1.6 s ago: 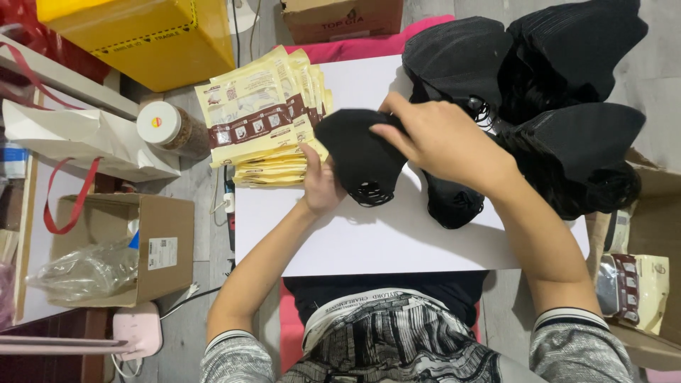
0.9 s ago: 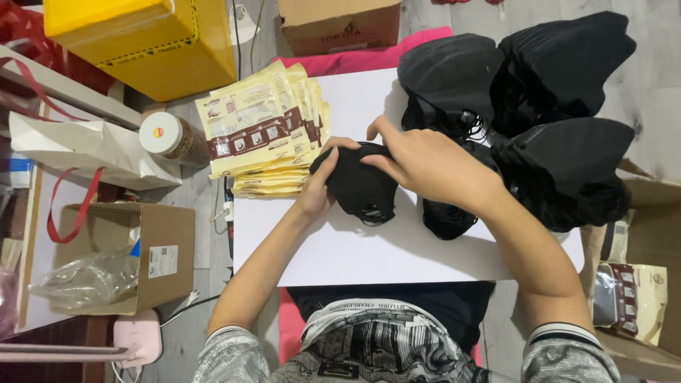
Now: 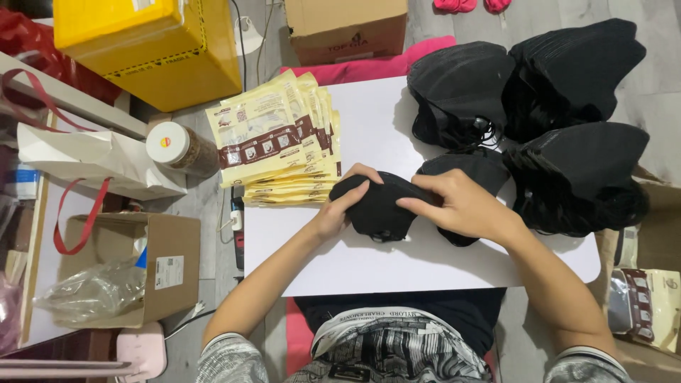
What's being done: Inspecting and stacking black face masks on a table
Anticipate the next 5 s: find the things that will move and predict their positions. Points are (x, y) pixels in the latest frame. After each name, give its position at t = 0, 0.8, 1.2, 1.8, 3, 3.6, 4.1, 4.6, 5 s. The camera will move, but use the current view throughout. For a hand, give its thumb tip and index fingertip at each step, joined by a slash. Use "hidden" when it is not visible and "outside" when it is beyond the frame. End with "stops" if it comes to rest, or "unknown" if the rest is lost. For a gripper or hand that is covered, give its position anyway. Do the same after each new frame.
bundle of black face masks: (380, 204) (385, 196) (384, 190) (387, 190) (380, 172) stops
black face mask: (468, 172) (468, 172) (468, 172) (468, 172) (468, 172) (468, 172) (468, 172) (468, 172) (442, 172)
left hand: (365, 184)/(380, 184) (395, 216)/(411, 206) (391, 201)/(407, 208) (397, 203)/(413, 210) (385, 188)/(406, 184) (388, 179)/(402, 184) stops
right hand: (400, 201)/(427, 212) (412, 190)/(437, 204) (420, 183)/(443, 194) (416, 183)/(433, 177) (488, 189)/(492, 194) (461, 188)/(461, 168) (456, 192)/(463, 163) (456, 191)/(465, 163) (464, 184)/(464, 183)

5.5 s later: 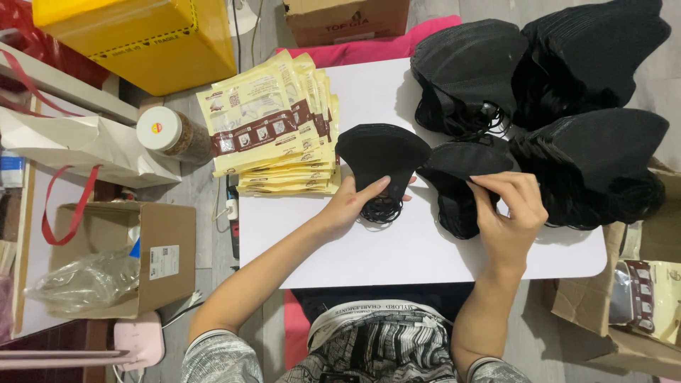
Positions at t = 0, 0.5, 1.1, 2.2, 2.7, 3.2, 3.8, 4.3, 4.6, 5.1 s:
bundle of black face masks: (382, 161) (382, 161) (382, 162) (392, 166) (398, 182) (401, 191) (400, 191) (400, 191) (398, 191) (392, 194)
black face mask: (461, 177) (463, 199) (483, 213) (389, 213) (397, 199) (402, 200) (403, 203) (403, 202) (400, 204) hidden
left hand: (395, 173)/(405, 179) (389, 178)/(407, 176) (389, 180)/(408, 180) (387, 206)/(401, 200) (392, 212)/(400, 201) (395, 216)/(402, 207) (389, 215)/(399, 203) (385, 214)/(397, 202) (381, 214)/(396, 201) (392, 205)/(395, 186)
right hand: (473, 175)/(475, 179) (493, 185)/(500, 189) (532, 207)/(530, 202) (433, 199)/(430, 189) (439, 188)/(448, 192) (439, 182)/(452, 193) (438, 181)/(448, 195) (438, 181)/(449, 194) (436, 182)/(449, 194) (426, 185)/(439, 197)

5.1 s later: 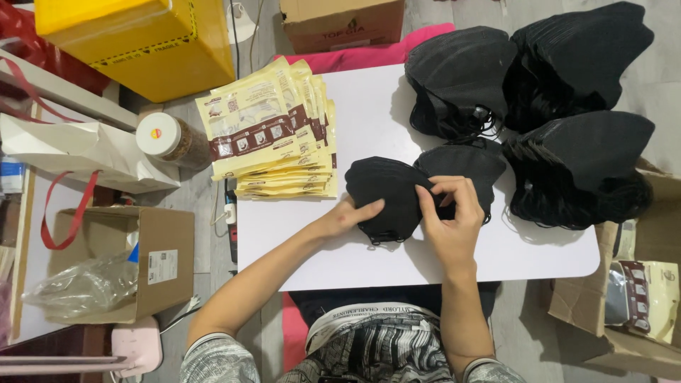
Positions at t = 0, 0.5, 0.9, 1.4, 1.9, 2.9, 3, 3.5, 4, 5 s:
bundle of black face masks: (387, 194) (381, 192) (374, 213) (385, 208) (356, 226) (390, 238) (388, 232) (396, 219) (392, 211) (370, 202)
left hand: (388, 204)/(390, 186) (369, 192)/(371, 187) (367, 186)/(386, 178) (370, 202)/(377, 180) (365, 230)/(359, 220) (380, 244)/(377, 222) (381, 237)/(375, 215) (395, 239)/(397, 206) (403, 230)/(407, 221) (388, 208)/(389, 213)
right hand: (420, 184)/(433, 196) (411, 198)/(421, 178) (401, 206)/(404, 192) (411, 205)/(415, 202) (367, 237)/(367, 199) (404, 236)/(408, 219) (409, 236)/(416, 220) (424, 214)/(431, 206) (420, 204)/(428, 196) (451, 180)/(472, 153)

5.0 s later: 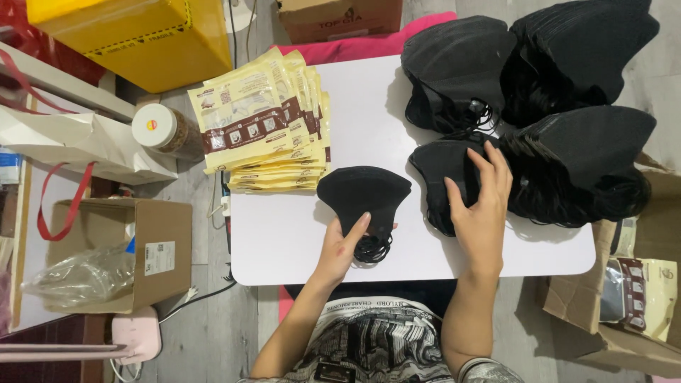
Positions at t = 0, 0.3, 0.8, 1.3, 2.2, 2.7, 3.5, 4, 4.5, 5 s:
bundle of black face masks: (364, 202) (363, 203) (360, 201) (356, 200) (357, 202) (350, 192) (371, 163) (373, 168) (378, 158) (380, 172)
black face mask: (447, 176) (447, 176) (447, 176) (447, 176) (447, 178) (444, 191) (448, 218) (383, 242) (347, 200) (367, 215)
left hand: (382, 209)/(384, 213) (379, 211)/(382, 212) (376, 210)/(381, 209) (368, 210)/(375, 208) (370, 211)/(375, 208) (362, 199)/(366, 197) (375, 173)/(378, 176) (375, 185)/(376, 187) (385, 184)/(386, 175) (384, 197)/(387, 178)
right hand: (448, 180)/(469, 153) (447, 180)/(470, 152) (445, 180)/(467, 156) (447, 179)/(467, 159) (467, 184)/(468, 199) (471, 182)/(480, 182) (505, 212)/(502, 209) (444, 221)/(432, 222) (405, 180)/(408, 178) (415, 164)/(427, 178)

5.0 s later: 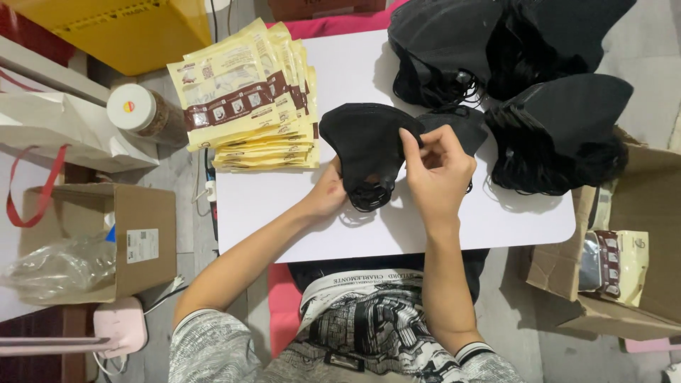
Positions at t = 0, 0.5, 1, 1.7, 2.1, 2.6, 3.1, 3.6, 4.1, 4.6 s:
bundle of black face masks: (369, 144) (379, 157) (376, 186) (366, 202) (370, 200) (373, 194) (376, 183) (374, 181) (377, 175) (377, 175)
black face mask: (369, 151) (379, 161) hidden hidden hidden hidden hidden hidden hidden hidden
left hand: (374, 168)/(377, 150) (367, 182)/(373, 158) (369, 180)/(384, 144) (365, 193)/(370, 181) (364, 181)/(386, 178) (369, 172)/(385, 159) (385, 202)/(386, 180) (385, 193)/(392, 191) stops
right hand: (405, 132)/(417, 145) (416, 147)/(438, 126) (401, 170)/(427, 139) (389, 179)/(388, 178) (391, 185)/(391, 181) (390, 177)/(392, 176) (405, 168)/(408, 167) (401, 166)/(403, 162) (404, 161)/(408, 159) (404, 161)/(408, 156)

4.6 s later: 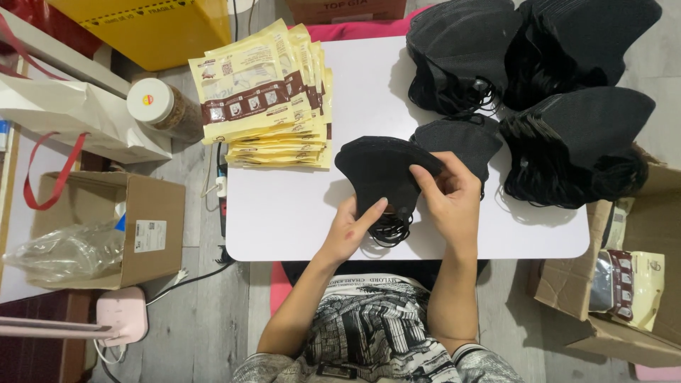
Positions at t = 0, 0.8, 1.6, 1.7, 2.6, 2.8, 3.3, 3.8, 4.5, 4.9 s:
black face mask: (460, 143) (460, 143) (460, 143) (460, 143) (460, 143) (452, 155) (455, 159) (462, 164) (480, 171) (476, 174)
left hand: (390, 199)/(395, 198) (384, 198)/(391, 194) (387, 186)/(387, 188) (391, 186)/(388, 189) (388, 188)/(388, 187) (386, 187)/(387, 188) (376, 204)/(377, 202) (376, 199)/(379, 194) stops
right hand: (413, 165)/(417, 161) (412, 165)/(417, 161) (449, 156)/(458, 145) (444, 161)/(457, 143) (449, 163)/(476, 130) (451, 160)/(474, 146) (481, 149)/(487, 142) (493, 151)/(500, 150) (528, 155)/(526, 156) (525, 155)/(520, 157)

